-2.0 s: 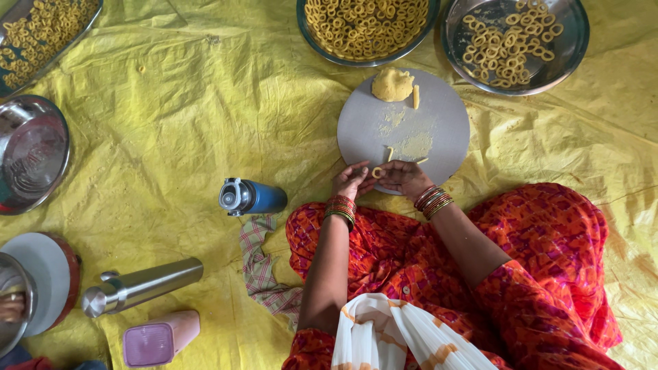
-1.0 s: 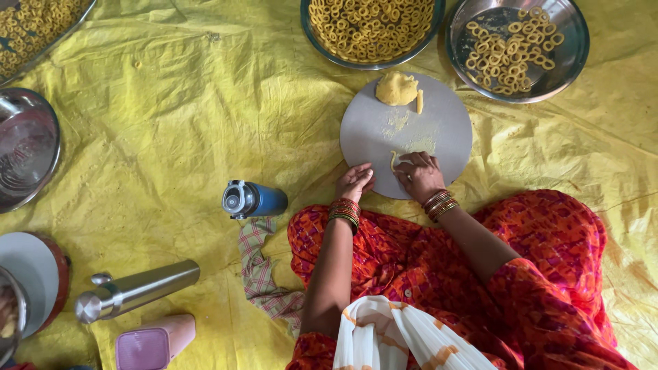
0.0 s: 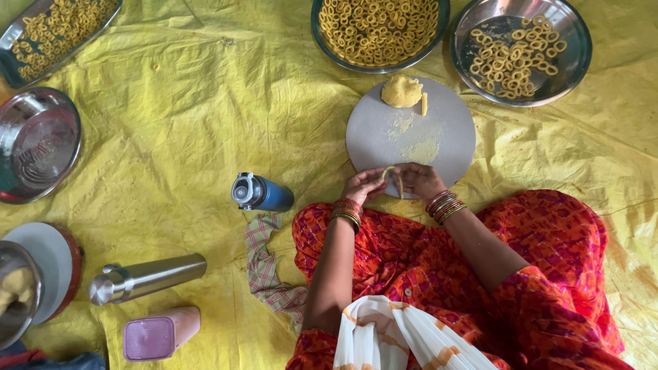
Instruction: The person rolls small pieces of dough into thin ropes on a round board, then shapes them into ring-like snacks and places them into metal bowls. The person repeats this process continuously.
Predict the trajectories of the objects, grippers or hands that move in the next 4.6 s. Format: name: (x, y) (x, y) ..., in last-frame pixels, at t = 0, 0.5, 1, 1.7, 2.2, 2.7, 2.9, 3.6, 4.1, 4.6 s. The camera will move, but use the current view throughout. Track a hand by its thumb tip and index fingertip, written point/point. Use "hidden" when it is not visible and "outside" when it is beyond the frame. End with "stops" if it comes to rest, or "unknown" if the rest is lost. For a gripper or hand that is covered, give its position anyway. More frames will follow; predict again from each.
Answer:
thin dough rope: (396, 173) (384, 180) hidden hidden (407, 159) (408, 160) (408, 160) (408, 160) (408, 160) (389, 178)
small dough ring: hidden hidden hidden hidden hidden (381, 183) (380, 181) (395, 166) (472, 27) (472, 27)
right hand: (401, 176)/(395, 168) (389, 191)/(387, 186) (382, 187)/(381, 183) (388, 184)/(384, 177) (411, 168)/(408, 149) (393, 184)/(385, 178) (394, 182)/(387, 178) (405, 166)/(401, 164) (414, 160)/(425, 154) (403, 180)/(400, 180)

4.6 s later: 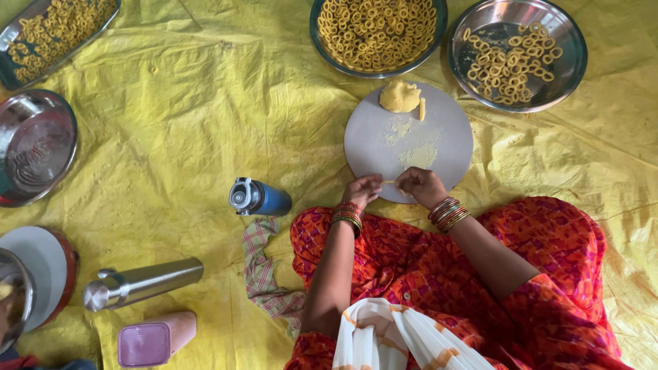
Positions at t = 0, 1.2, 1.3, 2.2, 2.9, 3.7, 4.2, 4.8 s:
thin dough rope: (389, 182) (389, 177) (389, 185) hidden (403, 171) stops
short dough stick: (422, 109) (422, 109) (422, 109) (422, 109) (422, 109) (422, 109) (422, 109) (408, 148)
right hand: (403, 184)/(400, 184) (400, 185)/(398, 178) (395, 189)/(391, 183) (388, 189)/(386, 181) (409, 177)/(404, 161) (397, 185)/(390, 182) (449, 94)/(465, 75) (418, 150)/(411, 144)

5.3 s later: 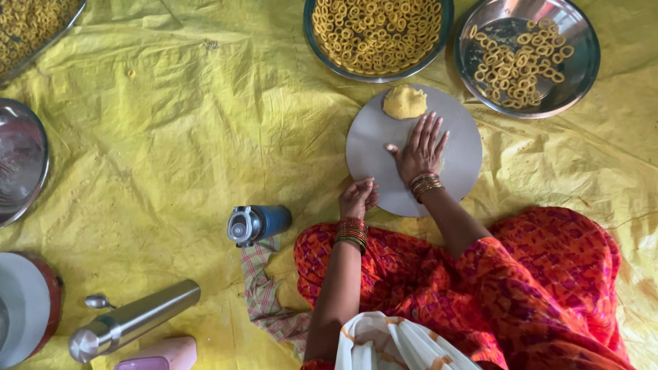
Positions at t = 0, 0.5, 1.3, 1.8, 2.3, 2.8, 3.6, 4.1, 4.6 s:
short dough stick: hidden hidden (414, 163) (420, 178) (416, 182) (419, 173) (416, 187) (418, 186) (419, 165)
right hand: (387, 144)/(423, 117) (393, 146)/(426, 123) (396, 163)/(409, 140) (394, 200)/(417, 169) (389, 213)/(415, 177) (392, 191)/(420, 158) (373, 218)/(393, 180) (375, 212)/(394, 175) (386, 179)/(414, 147)

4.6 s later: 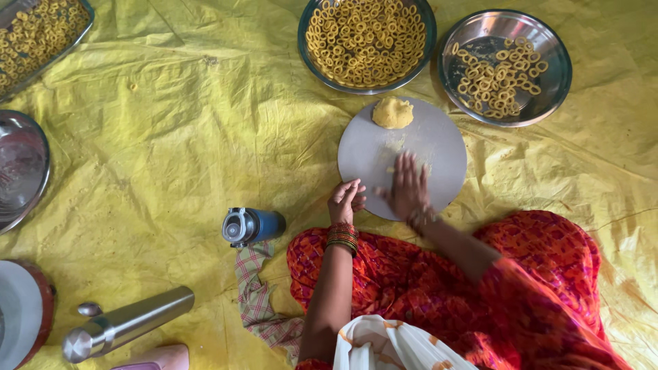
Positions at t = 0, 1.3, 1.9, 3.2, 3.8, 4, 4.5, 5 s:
short dough stick: (405, 172) (406, 175) (406, 178) (411, 176) (405, 185) (400, 194) (399, 192) (399, 181)
right hand: (374, 186)/(400, 155) (381, 207)/(406, 174) (383, 217)/(406, 182) (367, 179)/(392, 150) (360, 203)/(378, 170) (366, 225)/(383, 187) (368, 216)/(391, 181) (375, 190)/(401, 160)

